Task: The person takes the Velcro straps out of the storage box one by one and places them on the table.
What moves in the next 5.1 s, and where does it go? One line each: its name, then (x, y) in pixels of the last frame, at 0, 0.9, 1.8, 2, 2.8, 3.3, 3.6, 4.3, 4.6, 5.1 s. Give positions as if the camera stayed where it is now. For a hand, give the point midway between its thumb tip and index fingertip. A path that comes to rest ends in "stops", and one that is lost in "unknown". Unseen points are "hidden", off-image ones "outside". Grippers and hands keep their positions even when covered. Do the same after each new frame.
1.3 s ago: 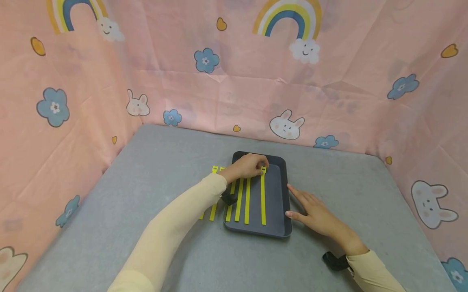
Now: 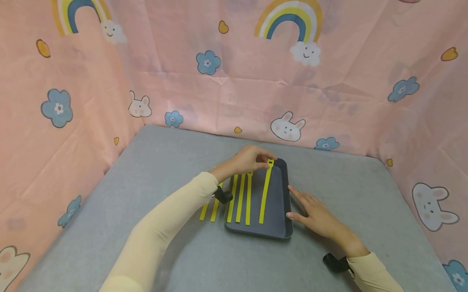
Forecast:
yellow Velcro strap: (265, 191) (273, 185) (253, 176) (240, 178) hidden (202, 209) (198, 202) (200, 196) (202, 194) (205, 193)
left hand: (280, 163) (286, 156) (262, 146) (246, 145) (208, 157) (206, 165) (208, 165) (216, 168) stops

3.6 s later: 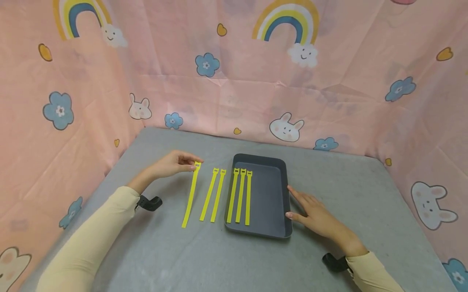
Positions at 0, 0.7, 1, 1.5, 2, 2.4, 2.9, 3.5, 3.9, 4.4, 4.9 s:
yellow Velcro strap: (192, 195) (198, 195) (200, 193) (201, 192) (201, 193) (207, 176) stops
left hand: (207, 166) (215, 169) (216, 168) (217, 168) (217, 169) (218, 166) (237, 151) (264, 155) (269, 161) (264, 167) (260, 171)

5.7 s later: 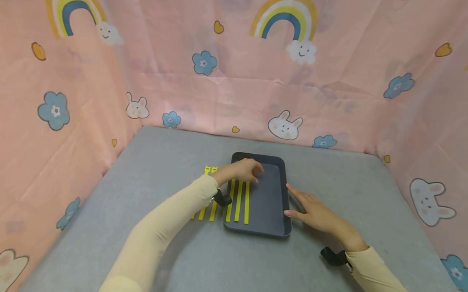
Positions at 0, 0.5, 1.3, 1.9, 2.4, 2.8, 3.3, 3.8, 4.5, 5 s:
yellow Velcro strap: (247, 197) (249, 198) (259, 198) stops
left hand: (267, 178) (270, 182) (281, 179) (271, 170) stops

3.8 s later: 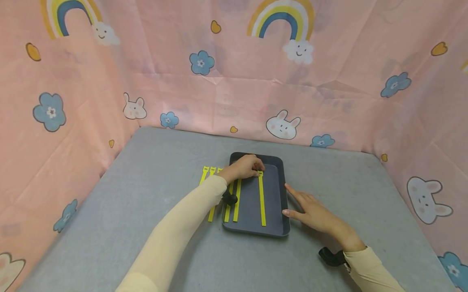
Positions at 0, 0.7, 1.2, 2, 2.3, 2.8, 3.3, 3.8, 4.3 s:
yellow Velcro strap: (262, 199) (262, 199) (260, 199) (262, 199) (261, 199) (262, 199) (263, 196) (264, 195) (265, 186)
left hand: (269, 173) (269, 173) (270, 173) (270, 173) (271, 173) (271, 173) (271, 168) (275, 165) (275, 158)

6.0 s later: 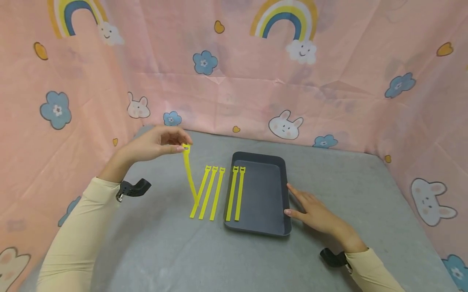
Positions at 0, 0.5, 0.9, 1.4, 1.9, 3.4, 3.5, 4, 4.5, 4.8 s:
yellow Velcro strap: (189, 175) (171, 197) (180, 195) (189, 190) (193, 186) (198, 182) stops
left hand: (194, 148) (187, 165) (198, 164) (206, 164) (208, 163) (209, 161) (211, 156) (236, 143) (262, 148) (264, 155)

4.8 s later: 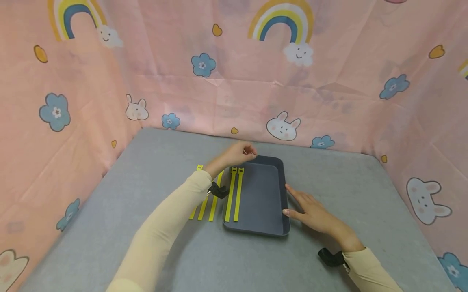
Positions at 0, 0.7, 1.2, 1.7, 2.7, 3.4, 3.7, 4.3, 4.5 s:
yellow Velcro strap: (238, 195) (239, 195) (247, 197) (256, 199) (257, 199) (257, 199) (259, 199) stops
left hand: (262, 156) (263, 179) (267, 181) (277, 183) (269, 172) stops

